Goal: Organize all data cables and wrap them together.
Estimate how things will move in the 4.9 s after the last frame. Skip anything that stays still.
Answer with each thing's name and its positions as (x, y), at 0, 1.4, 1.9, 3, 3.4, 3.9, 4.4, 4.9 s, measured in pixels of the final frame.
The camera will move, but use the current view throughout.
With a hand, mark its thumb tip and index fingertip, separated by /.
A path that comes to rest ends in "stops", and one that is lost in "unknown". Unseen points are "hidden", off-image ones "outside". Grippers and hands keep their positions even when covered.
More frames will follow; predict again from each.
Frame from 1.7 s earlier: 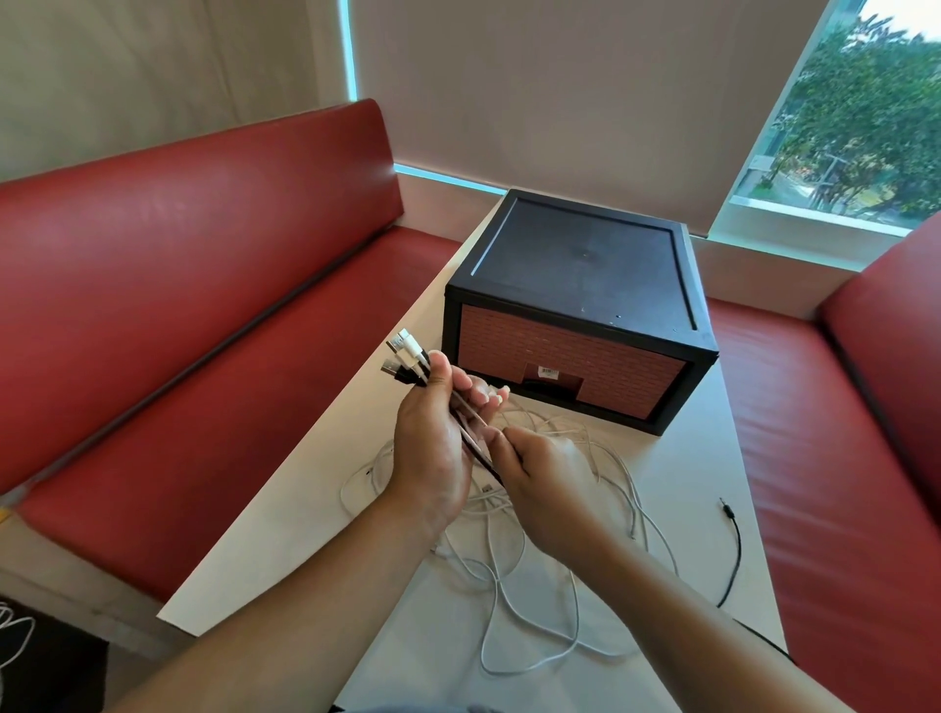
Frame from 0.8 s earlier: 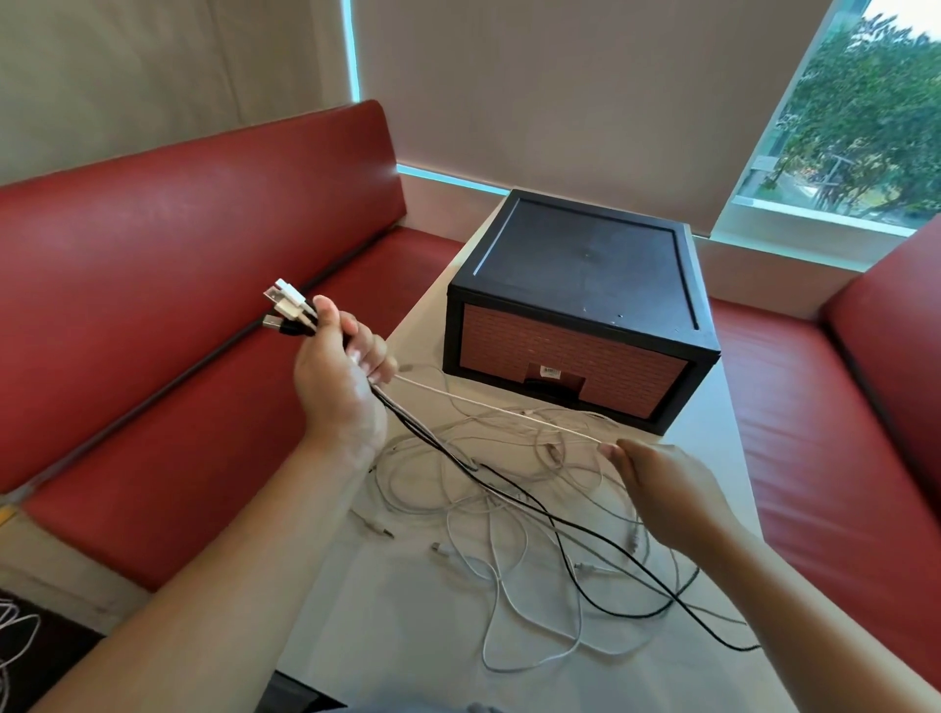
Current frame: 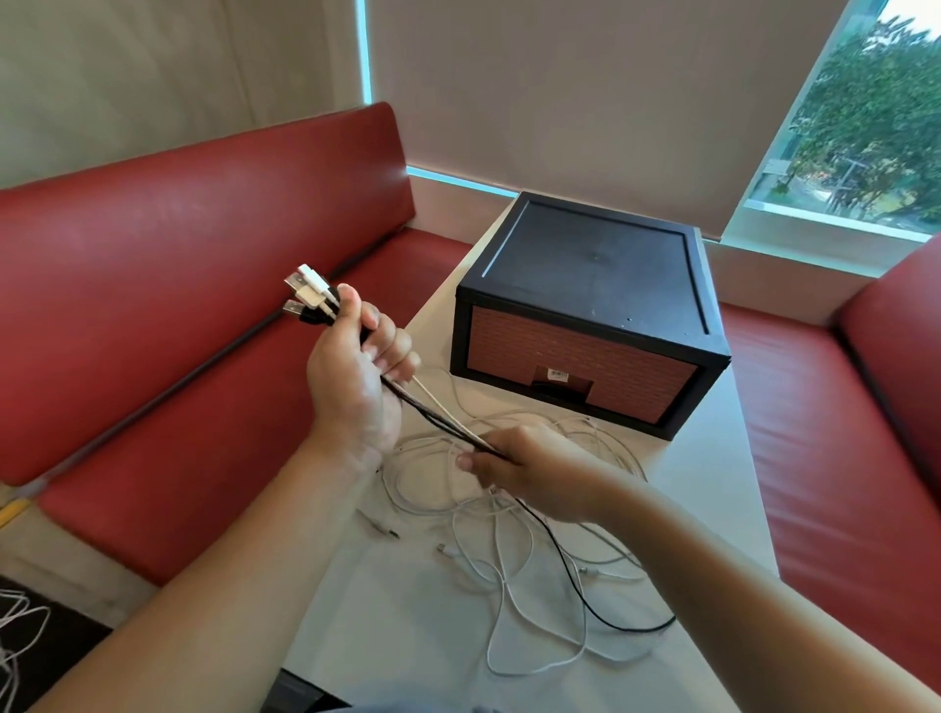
bundle of black and white data cables: (438, 420) (439, 419) (440, 434) (415, 445) (421, 458) (430, 447) (441, 451) (437, 458)
left hand: (346, 284)/(372, 328) (362, 297)/(398, 327) (306, 277)/(327, 315) (260, 267)/(290, 308) (289, 278)/(314, 317) (350, 270)/(369, 317) (356, 279)/(377, 326) (335, 286)/(358, 331)
right hand: (454, 460)/(483, 482) (472, 377)/(507, 420) (591, 416)/(616, 458) (680, 413)/(675, 426) (640, 476)/(620, 471) (436, 392)/(467, 396) (475, 431)/(510, 469) (557, 459)/(577, 495)

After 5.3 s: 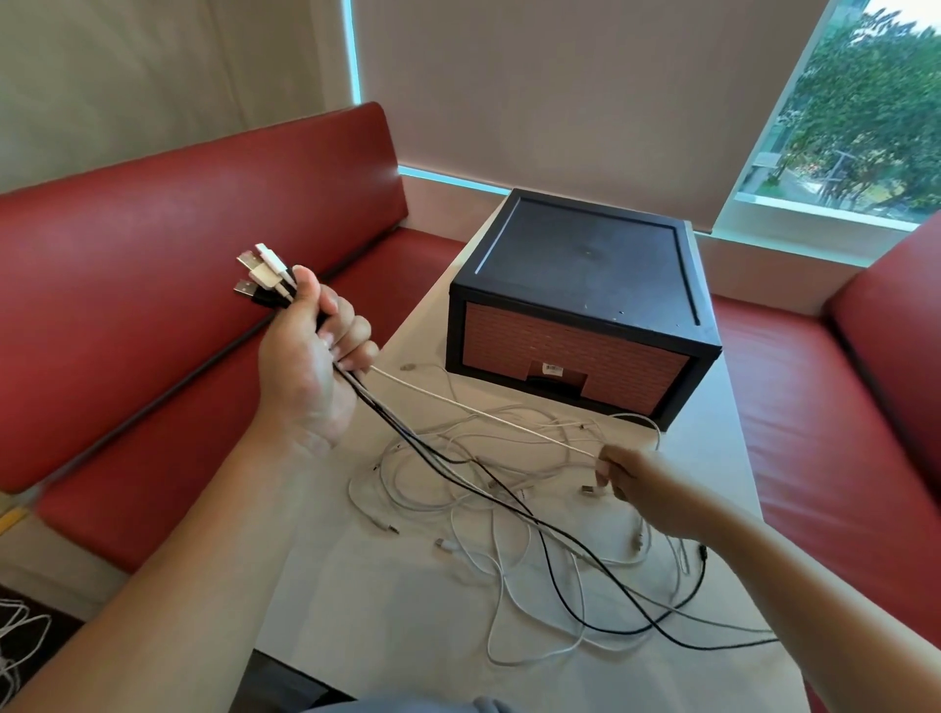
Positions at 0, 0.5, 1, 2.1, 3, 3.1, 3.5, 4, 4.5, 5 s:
bundle of black and white data cables: (419, 445) (416, 494) (345, 460) (395, 460) (401, 451) (403, 455) (377, 465) (377, 406) (436, 358) (492, 356)
left hand: (304, 265)/(328, 312) (502, 367)/(511, 407) (345, 287)/(349, 320) (392, 265)/(420, 291) (387, 263)/(404, 297) (392, 267)/(408, 302) (360, 259)/(371, 301) (307, 196)/(322, 250) (222, 167)/(244, 213) (279, 183)/(297, 223)
right hand: (601, 461)/(603, 488) (515, 384)/(525, 413) (653, 405)/(669, 440) (543, 379)/(558, 415) (566, 412)/(569, 444) (565, 411)/(569, 443) (759, 476)/(757, 487) (400, 459)/(415, 467) (636, 405)/(668, 434) (729, 385)/(777, 418)

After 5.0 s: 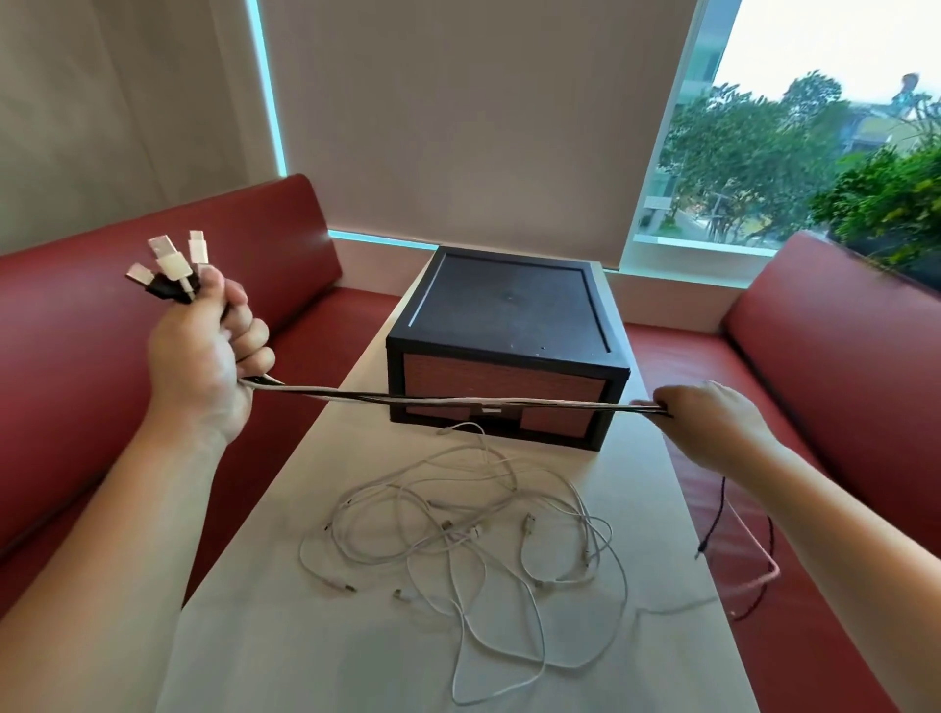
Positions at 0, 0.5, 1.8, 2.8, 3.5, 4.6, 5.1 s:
bundle of black and white data cables: (426, 400) (477, 398) (327, 510) (331, 526) (339, 518) (377, 527) (369, 544)
white USB cable: (562, 573) (562, 573) (560, 472) (561, 469) (553, 478) (459, 477) (461, 397)
left hand: (213, 265)/(232, 299) (274, 279)/(288, 309) (245, 340)/(259, 368) (274, 362)/(288, 389) (295, 366)/(307, 391) (407, 399)/(428, 417) (383, 405)/(410, 412)
right hand: (634, 400)/(675, 423) (722, 394)/(731, 401) (515, 394)/(509, 399) (532, 448)/(537, 456) (537, 425)/(534, 432) (446, 403)/(408, 430) (467, 344)/(446, 342)

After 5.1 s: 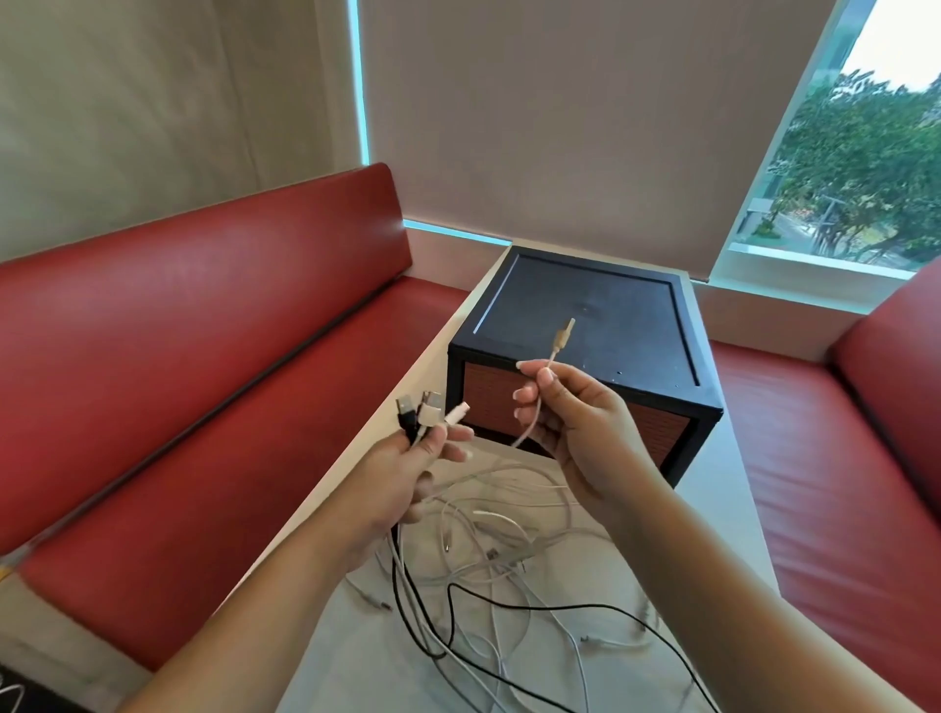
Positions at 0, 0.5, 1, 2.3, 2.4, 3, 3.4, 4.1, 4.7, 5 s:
bundle of black and white data cables: (409, 581) (440, 577) (450, 573) (444, 521) (438, 518) (417, 497) (403, 463) (374, 419) (388, 432) (402, 444)
white USB cable: (526, 434) (508, 510) (476, 483) (477, 468) (483, 472) (512, 473) (521, 457) (530, 449) (468, 491) (432, 455)
left hand: (439, 427)/(466, 437) (451, 405)/(444, 449) (489, 416)/(497, 426) (361, 346)/(391, 404) (351, 342)/(380, 398) (285, 302)/(318, 350) (254, 259)/(288, 308) (187, 199)/(226, 251) (229, 186)/(267, 241) (273, 194)/(306, 256)
right hand: (539, 373)/(515, 368) (480, 438)/(468, 456) (465, 452)/(455, 478) (492, 476)/(512, 523) (502, 482)/(526, 527) (556, 502)/(572, 523) (576, 488)/(603, 520) (638, 512)/(653, 551) (619, 542)/(581, 530) (404, 420)/(386, 413)

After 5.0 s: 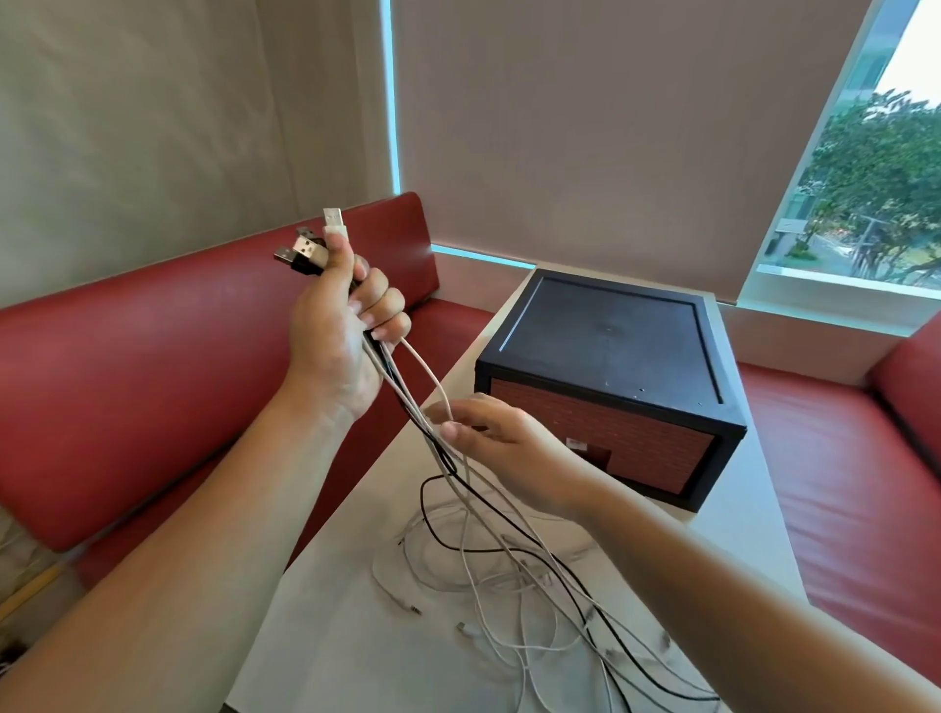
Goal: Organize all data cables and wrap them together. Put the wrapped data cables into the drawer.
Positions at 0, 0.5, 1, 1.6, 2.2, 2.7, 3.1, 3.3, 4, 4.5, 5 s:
bundle of black and white data cables: (437, 445) (438, 458) (439, 451) (432, 447) (415, 433) (434, 422) (412, 367) (444, 375) (510, 402) (454, 516) (398, 597)
white USB cable: (463, 456) (515, 410) (550, 419) (565, 437) (559, 452) (442, 435) hidden hidden hidden hidden hidden
left hand: (333, 226)/(359, 279) (341, 239)/(365, 291) (334, 222)/(355, 276) (322, 217)/(343, 272) (290, 197)/(315, 254) (327, 181)/(349, 237) (186, 169)/(220, 224) (181, 185)/(216, 238) (323, 239)/(335, 285) (350, 332)/(319, 366) (348, 382)/(313, 430)
right hand: (438, 425)/(420, 420) (524, 414)/(536, 450) (574, 435)/(587, 472) (619, 475)/(630, 509) (658, 522)/(670, 558) (474, 402)/(463, 367) (505, 420)/(523, 448) (610, 449)/(621, 466) (741, 467)/(775, 482) (651, 633)/(680, 636) (529, 607)/(565, 596)

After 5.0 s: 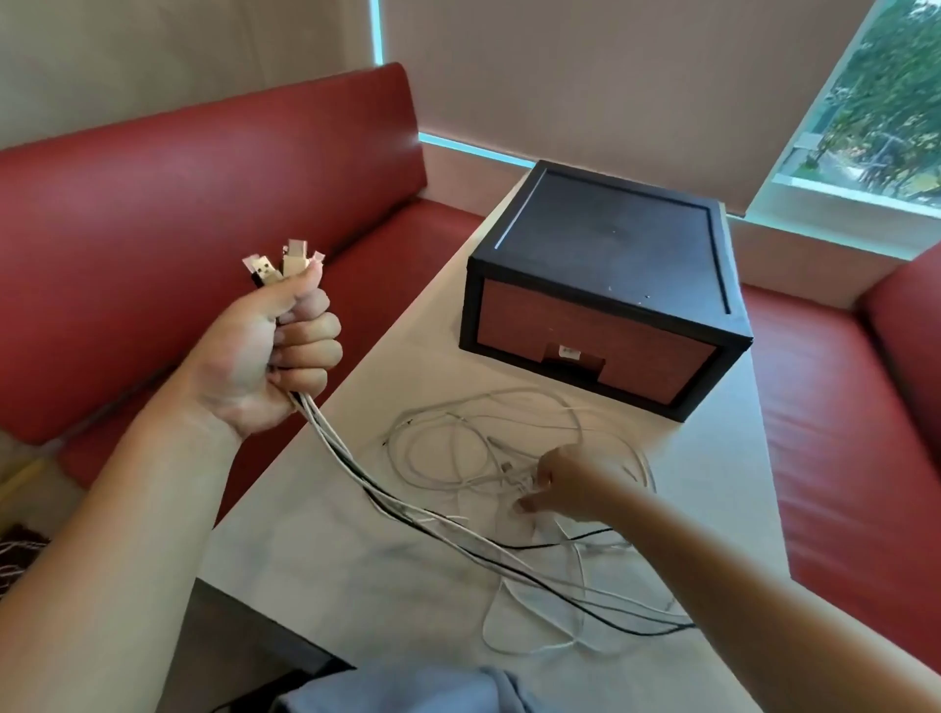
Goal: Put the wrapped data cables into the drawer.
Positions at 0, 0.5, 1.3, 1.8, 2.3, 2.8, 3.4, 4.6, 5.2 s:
bundle of black and white data cables: (382, 497) (386, 514) (397, 518) (403, 521) (402, 523) (408, 521) (435, 514) (450, 521) (463, 512)
white USB cable: (526, 485) (551, 432) (543, 338) (531, 425) (524, 418) (559, 359) (521, 396) (482, 419) (467, 416)
left hand: (319, 264)/(279, 319) (332, 310)/(297, 360) (356, 318)/(322, 364) (364, 321)/(327, 366) (368, 327)/(332, 368) (376, 322)/(342, 366) (422, 344)/(406, 363) (460, 355)/(473, 370) (454, 323)/(466, 372)
right hand: (514, 506)/(548, 496) (562, 408)/(556, 420) (581, 307)/(579, 310) (519, 467)/(530, 449) (537, 433)/(528, 439) (565, 359)/(552, 342) (503, 362)/(481, 378) (467, 396)/(458, 421) (458, 389)/(454, 408)

